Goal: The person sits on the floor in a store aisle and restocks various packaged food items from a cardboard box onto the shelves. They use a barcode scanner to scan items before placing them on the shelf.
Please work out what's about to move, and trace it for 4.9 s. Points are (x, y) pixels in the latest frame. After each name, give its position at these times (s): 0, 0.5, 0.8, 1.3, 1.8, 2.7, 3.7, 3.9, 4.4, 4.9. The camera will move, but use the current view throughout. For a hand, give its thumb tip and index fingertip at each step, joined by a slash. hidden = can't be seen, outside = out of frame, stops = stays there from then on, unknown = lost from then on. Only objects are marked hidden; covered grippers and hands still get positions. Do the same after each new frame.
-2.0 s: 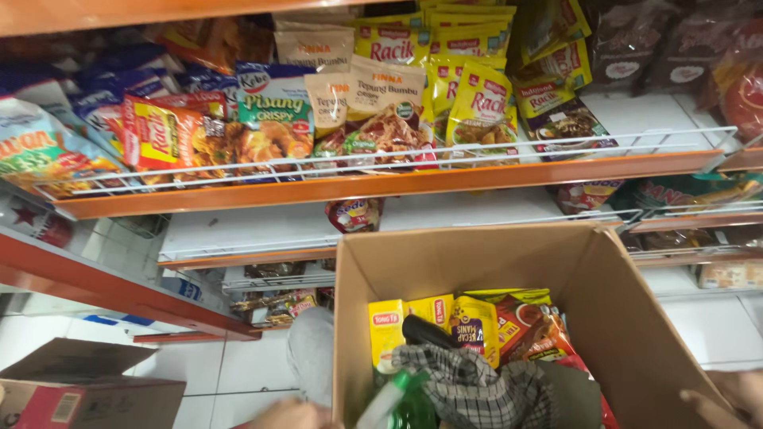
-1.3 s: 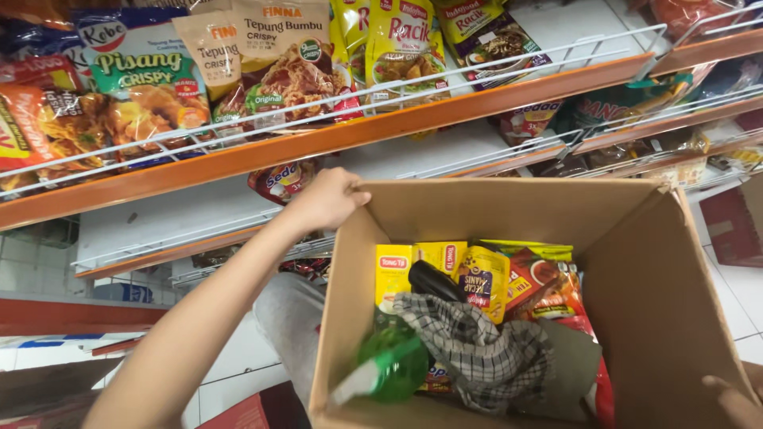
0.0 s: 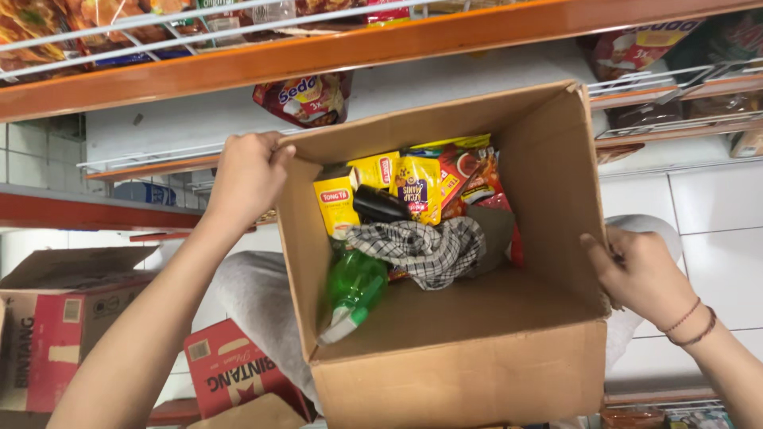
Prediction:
open brown cardboard box: (441, 238) (440, 244) (436, 251) (424, 250) (421, 246) (418, 245) (393, 272) (378, 261) stops
left hand: (292, 147)/(287, 147) (291, 164)/(284, 167) (278, 184)/(280, 173) (260, 170)/(259, 160) (339, 401)/(307, 335) (317, 357)/(301, 334) (272, 377)/(247, 380) (237, 295)/(231, 320) (238, 270)/(232, 292) (232, 246)/(211, 242)
right hand: (581, 239)/(596, 261) (580, 256)/(588, 269) (577, 270)/(588, 290) (561, 256)/(573, 274) (561, 256)/(573, 271) (555, 231)/(582, 205) (525, 215)/(522, 201) (519, 216)/(514, 199) (516, 214)/(509, 189) (514, 233)/(507, 195)

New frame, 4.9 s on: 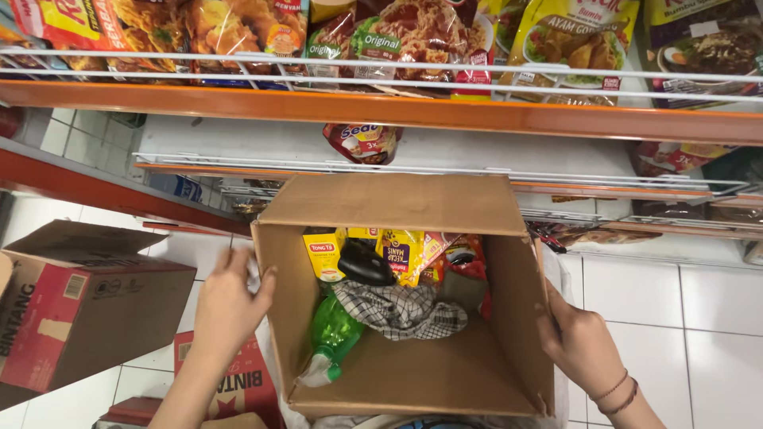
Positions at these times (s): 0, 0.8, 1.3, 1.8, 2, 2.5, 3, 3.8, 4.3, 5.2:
open brown cardboard box: (403, 304) (419, 302) (417, 303) (425, 291) (426, 287) (422, 280) (423, 285) (412, 284) stops
green spray bottle: (334, 334) (334, 334) (334, 334) (334, 334) (334, 334) (334, 334) (334, 334) (334, 334) (342, 329) (178, 416)
yellow kecap manis pouch: (402, 255) (402, 255) (402, 255) (402, 255) (402, 255) (402, 255) (402, 255) (447, 339) (460, 338) (285, 406)
left hand: (275, 267)/(256, 259) (317, 219)/(315, 213) (293, 275)/(271, 239) (330, 397)/(318, 387) (330, 395)/(323, 384) (325, 382)/(317, 377) (375, 348)/(367, 330) (432, 382)/(441, 371) (347, 366)/(341, 352) (146, 422)/outside
right hand: (540, 311)/(539, 274) (539, 290)/(538, 263) (538, 342)/(554, 291) (538, 405)/(539, 352) (536, 392)/(541, 353) (541, 376)/(537, 349) (549, 387)/(548, 344) (491, 327)/(448, 328) (472, 338)/(460, 326) (320, 392)/(309, 369)

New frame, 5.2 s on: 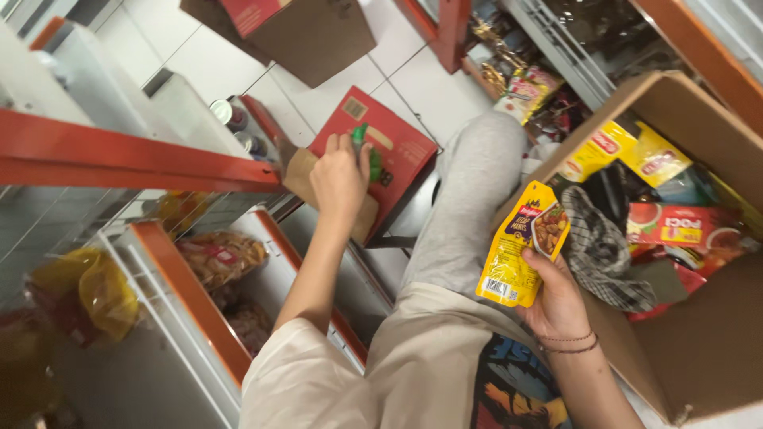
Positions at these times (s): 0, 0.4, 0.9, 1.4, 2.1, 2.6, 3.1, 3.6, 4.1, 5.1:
green spray bottle: (370, 158) (376, 169) (385, 163) stops
yellow kecap manis pouch: (525, 244) (543, 241) (691, 308) (705, 324) (701, 324) (757, 356) outside (728, 343) outside outside
black barcode scanner: (608, 193) (608, 193) (608, 193) (614, 174) (627, 178) (675, 268) (622, 377) outside (678, 407) outside
left hand: (368, 143)/(351, 142) (370, 151)/(354, 140) (614, 230)/(613, 206) (641, 184)/(623, 176) (661, 222)/(643, 195) (711, 269)/(754, 316) outside/(696, 417) outside outside outside
right hand: (525, 254)/(522, 227) (548, 254)/(544, 225) (700, 323)/(712, 292) (721, 343)/(729, 314) (721, 351)/(733, 322) outside outside (734, 369)/outside outside outside

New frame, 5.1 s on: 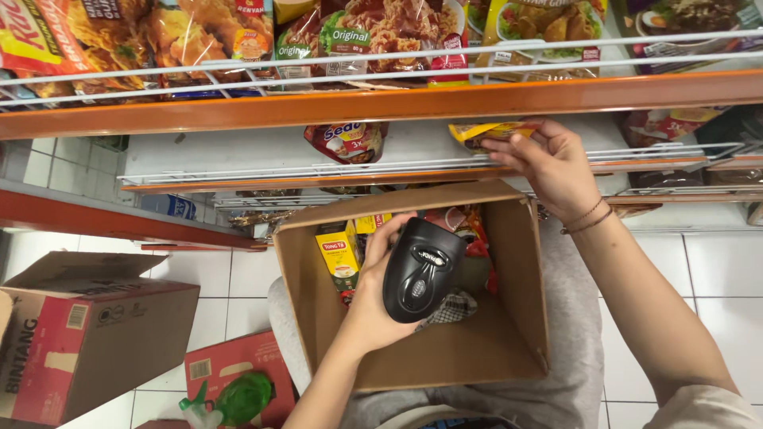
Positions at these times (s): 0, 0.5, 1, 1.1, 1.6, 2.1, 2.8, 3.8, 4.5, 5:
yellow kecap manis pouch: (491, 133) (482, 147) stops
black barcode scanner: (421, 271) (406, 283) (320, 362) (322, 369) (328, 379) (317, 378) (340, 357) (327, 362) (380, 382) (464, 390)
red ABC sauce pouch: hidden hidden hidden hidden hidden hidden hidden hidden (420, 293) (450, 304)
dark red Sedaap pouch: (382, 270) (382, 270) (382, 270) (382, 270) (386, 271) (391, 273) (449, 231) (467, 233) stops
red Poci tea box: (444, 218) (444, 218) (444, 218) (444, 218) (444, 218) (426, 229) (417, 252) stops
left hand: (438, 300)/(432, 252) (431, 303)/(418, 273) (352, 388)/(346, 363) (352, 394)/(347, 370) (352, 402)/(345, 388) (343, 398)/(334, 387) (365, 381)/(355, 366) (348, 380)/(339, 382) (405, 411)/(389, 378) outside/(464, 385)
right hand: (516, 140)/(510, 131) (525, 145)/(534, 131) (411, 288)/(403, 272) (387, 295)/(377, 278) (384, 265)/(386, 264) (391, 276)/(392, 270) (460, 236)/(464, 223) (379, 283)/(381, 282) (440, 299)/(428, 275) (456, 331)/(466, 298)

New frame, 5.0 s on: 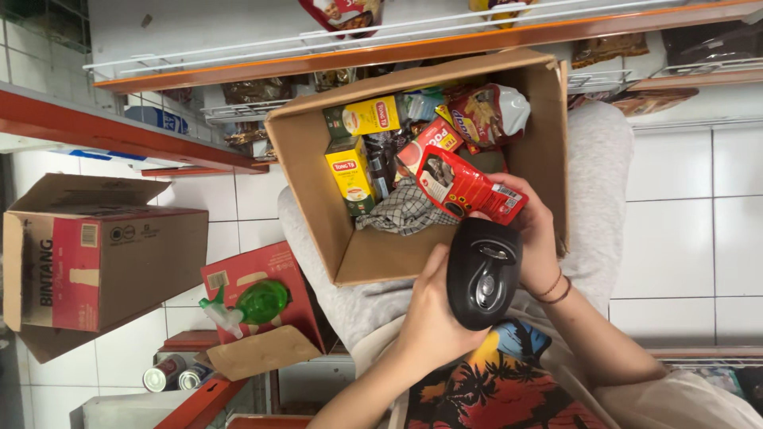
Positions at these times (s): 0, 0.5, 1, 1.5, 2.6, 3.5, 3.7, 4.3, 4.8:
black barcode scanner: (483, 273) (437, 243) (520, 229) (588, 117) (433, 180) (367, 206) (375, 198) stops
red ABC sauce pouch: (467, 188) (485, 191) (564, 165) outside outside stops
dark red Sedaap pouch: (486, 116) (486, 116) (486, 116) (486, 116) (486, 116) (491, 134) (558, 147) (646, 221) (544, 236)
olive green cloth: (489, 161) (489, 161) (489, 161) (489, 161) (489, 161) (489, 161) (467, 178) (476, 172) (544, 302)
left hand: (492, 310)/(485, 265) (471, 291)/(459, 237) (517, 283)/(527, 223) (581, 182)/(590, 69) (452, 212)/(436, 170) (422, 217)/(409, 185) (463, 207)/(453, 176) (470, 179)/(469, 174) (487, 250)/(510, 223)
right hand: (474, 216)/(486, 179) (489, 244)/(485, 230) (576, 168)/(578, 131) (732, 5)/outside (610, 40)/(650, 8) (520, 133)/(509, 117) (634, 142)/(636, 131) (734, 224)/(760, 234) (636, 223)/(662, 212)

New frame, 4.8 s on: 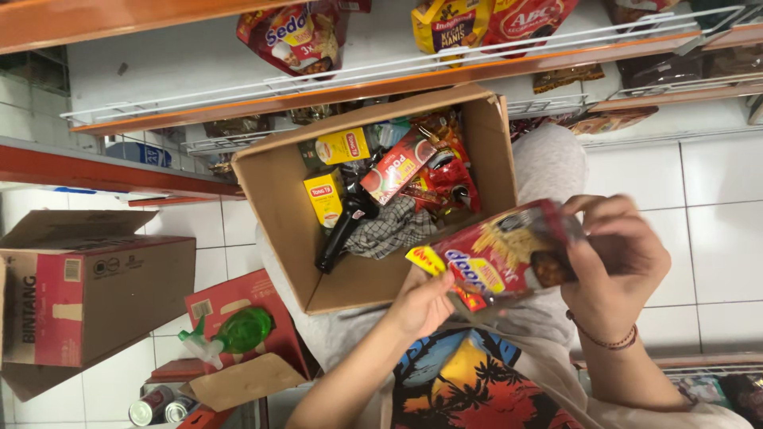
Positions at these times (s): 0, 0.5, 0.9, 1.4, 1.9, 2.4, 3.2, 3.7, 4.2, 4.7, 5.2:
dark red Sedaap pouch: (501, 256) (500, 283) (505, 254) (482, 240) (477, 221) (481, 228) (465, 239) (478, 236) (575, 225) (557, 248) (527, 260)
olive green cloth: (507, 319) (482, 364) (407, 295) (443, 245) (452, 266) (399, 271) (454, 307) (449, 253) (406, 245) (368, 190) (368, 190)
checkered cloth: (391, 229) (391, 229) (391, 229) (391, 229) (391, 229) (391, 229) (391, 229) (391, 229) (391, 229) (412, 225) (458, 252)
left hand: (448, 272)/(472, 244) (441, 310)/(460, 272) (390, 293)/(396, 272) (467, 288)/(464, 226) (454, 314)/(487, 274) (384, 290)/(377, 246) (438, 334)/(463, 308) (470, 295)/(488, 252) (395, 217)/(379, 210) (388, 255)/(408, 221) (428, 277)/(437, 229)
right hand: (573, 244)/(595, 233) (585, 331)/(493, 193) (603, 238)/(493, 196) (513, 227)/(457, 217) (534, 196)/(477, 189) (518, 206)/(494, 183) (520, 213)/(441, 193) (505, 231)/(463, 214) (640, 199)/(564, 168) (617, 221)/(589, 211) (553, 220)/(512, 200)

